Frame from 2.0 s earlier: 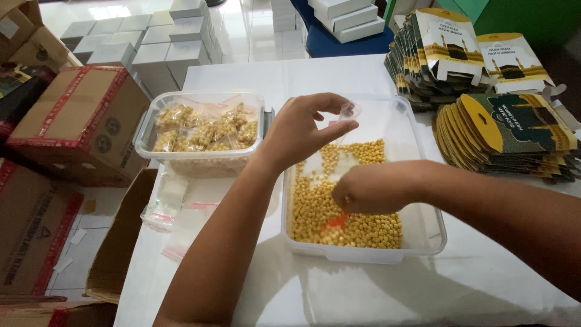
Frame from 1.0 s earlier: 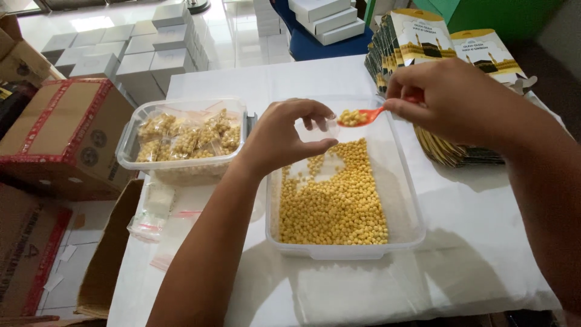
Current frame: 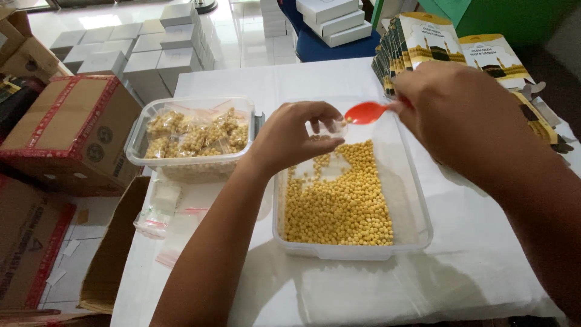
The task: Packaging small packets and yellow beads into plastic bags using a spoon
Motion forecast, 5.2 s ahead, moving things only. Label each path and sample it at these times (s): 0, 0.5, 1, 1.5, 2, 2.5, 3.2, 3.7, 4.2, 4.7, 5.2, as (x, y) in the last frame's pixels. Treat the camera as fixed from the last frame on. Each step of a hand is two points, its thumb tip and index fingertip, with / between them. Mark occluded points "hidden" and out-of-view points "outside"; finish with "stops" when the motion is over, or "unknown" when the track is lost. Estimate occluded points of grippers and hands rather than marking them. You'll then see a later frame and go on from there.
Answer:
red plastic spoon: (374, 111) (338, 230) (350, 182) (325, 226) (359, 170) (374, 120) (376, 118) (362, 108) (344, 95) (355, 82) (348, 174)
small clear zip bag: (330, 131) (331, 115) (329, 117) (328, 118) (330, 124) (328, 138) (330, 140) (324, 130) (330, 126) (329, 113) (319, 102)
left hand: (341, 142)/(338, 125) (339, 113)/(334, 102) (342, 120)/(334, 107) (340, 125)/(335, 107) (342, 126)/(333, 114) (346, 149)/(341, 132) (345, 139)/(342, 131) (345, 123)/(329, 121) (345, 139)/(342, 128) (345, 123)/(341, 109) (334, 103)/(328, 90)
right hand: (394, 108)/(420, 113) (349, 216)/(361, 219) (374, 170)/(369, 170) (339, 212)/(344, 216) (378, 163)/(387, 168) (393, 114)/(402, 115) (394, 114)/(419, 111) (366, 139)/(387, 142) (341, 119)/(348, 133) (345, 102)/(351, 120) (365, 161)/(376, 169)

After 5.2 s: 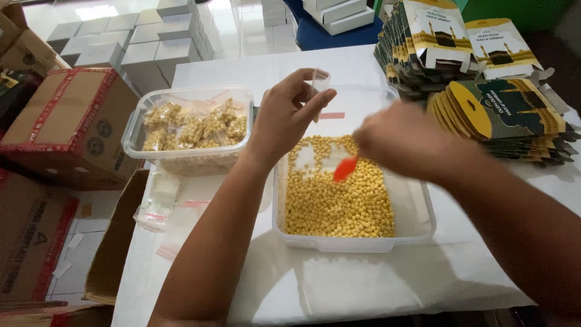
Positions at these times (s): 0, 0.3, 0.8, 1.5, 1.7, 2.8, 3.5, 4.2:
red plastic spoon: (348, 165) (336, 222) (354, 159) (367, 94) (365, 95) (336, 208) stops
small clear zip bag: (318, 91) (325, 96) (329, 109) (329, 117) (329, 114) (327, 91) (342, 106) (325, 101)
left hand: (333, 91)/(327, 78) (340, 102)/(333, 85) (344, 117)/(341, 107) (344, 129)/(336, 106) (344, 126)/(336, 108) (340, 102)/(328, 87) (328, 86)/(330, 97) (339, 109)/(326, 86)
right hand: (366, 152)/(377, 160) (340, 207)/(351, 207) (369, 151)/(377, 159) (383, 83)/(408, 92) (383, 81)/(409, 90) (337, 83)/(339, 86) stops

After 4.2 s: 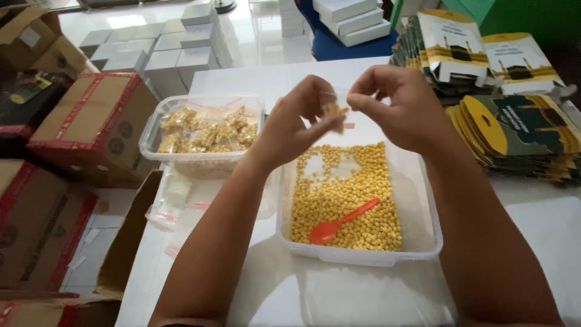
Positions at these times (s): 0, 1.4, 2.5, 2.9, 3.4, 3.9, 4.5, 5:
small clear zip bag: hidden (173, 251) (341, 117) (343, 112) (352, 100) (341, 112) (346, 100) (356, 94)
left hand: (348, 121)/(335, 98) (187, 263)/(189, 243) (340, 124)/(359, 77) (340, 116)/(349, 81) (372, 111)/(339, 117) (352, 97)/(338, 121) (345, 99)/(333, 119) (338, 108)/(330, 114)
right hand: (349, 98)/(350, 100) (332, 133)/(356, 142) (351, 124)/(357, 101) (352, 119)/(350, 126) (344, 109)/(357, 115) (342, 113)/(342, 119) (350, 103)/(353, 109) (367, 108)/(374, 108)

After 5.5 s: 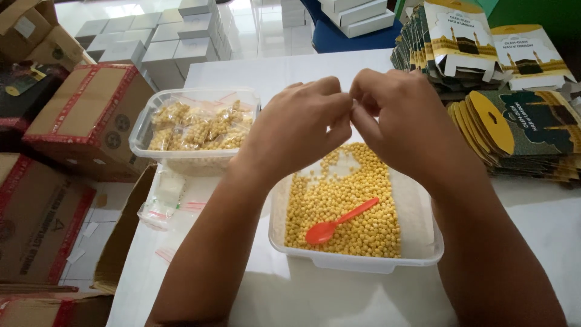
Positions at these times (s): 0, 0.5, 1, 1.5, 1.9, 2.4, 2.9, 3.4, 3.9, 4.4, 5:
red plastic spoon: (339, 222) (339, 222) (339, 222) (339, 222) (339, 222) (339, 222) (339, 222) (308, 205) (323, 211) (387, 156) (382, 134)
small clear zip bag: (351, 107) (353, 95) (358, 106) (357, 108) (352, 106) (354, 107) (340, 102) (340, 115) (339, 117) (338, 149) (339, 151)
left hand: (345, 113)/(340, 120) (353, 117)/(359, 69) (367, 110)/(360, 90) (371, 117)/(363, 86) (373, 109)/(364, 79) (374, 116)/(367, 90) (355, 109)/(350, 84) (350, 127)/(350, 105) (353, 128)/(355, 100) (345, 164)/(350, 149) (345, 165)/(344, 152)
right hand: (353, 103)/(358, 113) (367, 95)/(361, 115) (363, 98)/(386, 118) (354, 98)/(367, 110) (360, 86)/(378, 103) (351, 92)/(381, 109) (359, 196)/(358, 203) (332, 195)/(341, 206) (339, 195)/(347, 207) (409, 150)/(426, 165) (407, 127)/(432, 135)

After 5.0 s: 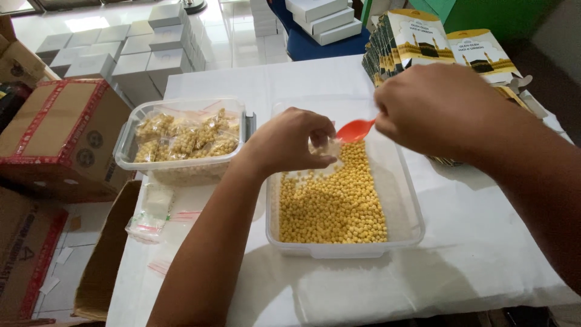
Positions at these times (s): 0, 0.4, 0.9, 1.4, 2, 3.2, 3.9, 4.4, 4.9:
red plastic spoon: (363, 127) (327, 209) (337, 192) (374, 139) (367, 124) (326, 215) (376, 112) (364, 100) (335, 209)
small clear zip bag: (325, 147) (330, 124) (324, 118) (324, 137) (326, 141) (317, 103) (324, 130) (326, 128) (324, 124)
left hand: (331, 159)/(330, 147) (339, 130)/(330, 118) (337, 131)/(335, 113) (338, 150)/(335, 136) (334, 147)/(335, 135) (328, 103)/(323, 96) (339, 141)/(333, 128) (340, 140)/(330, 129) (337, 122)/(325, 112)
right hand: (384, 119)/(406, 125) (346, 193)/(352, 194) (352, 179)/(356, 187) (393, 134)/(411, 141) (386, 110)/(403, 119) (339, 201)/(342, 211) (393, 108)/(408, 115) (394, 90)/(398, 96) (344, 192)/(346, 194)

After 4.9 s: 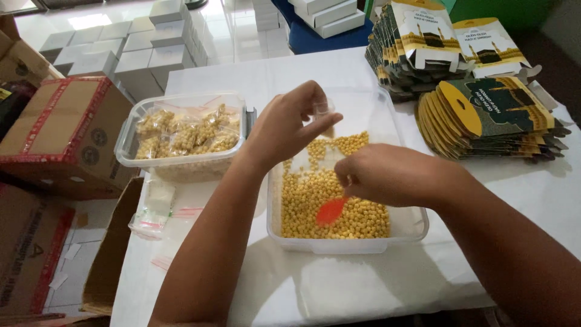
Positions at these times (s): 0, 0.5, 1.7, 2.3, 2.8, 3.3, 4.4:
red plastic spoon: (336, 206) (335, 220) stops
small clear zip bag: (324, 120) (320, 116) (291, 102) (199, 145) hidden hidden hidden
small clear zip bag: (170, 250) (170, 250) hidden hidden (152, 265) (134, 231) (327, 106)
left hand: (338, 117)/(325, 107) (340, 114)/(325, 98) (299, 93)/(294, 80) (203, 141)/(203, 141) (168, 274)/(171, 254) (120, 220)/(121, 217) (332, 117)/(307, 129)
right hand: (345, 189)/(347, 191) (326, 99)/(332, 105) (325, 98)/(336, 104) (319, 105)/(332, 115) (322, 109)/(339, 119) (317, 114)/(332, 121) (328, 110)/(331, 117)

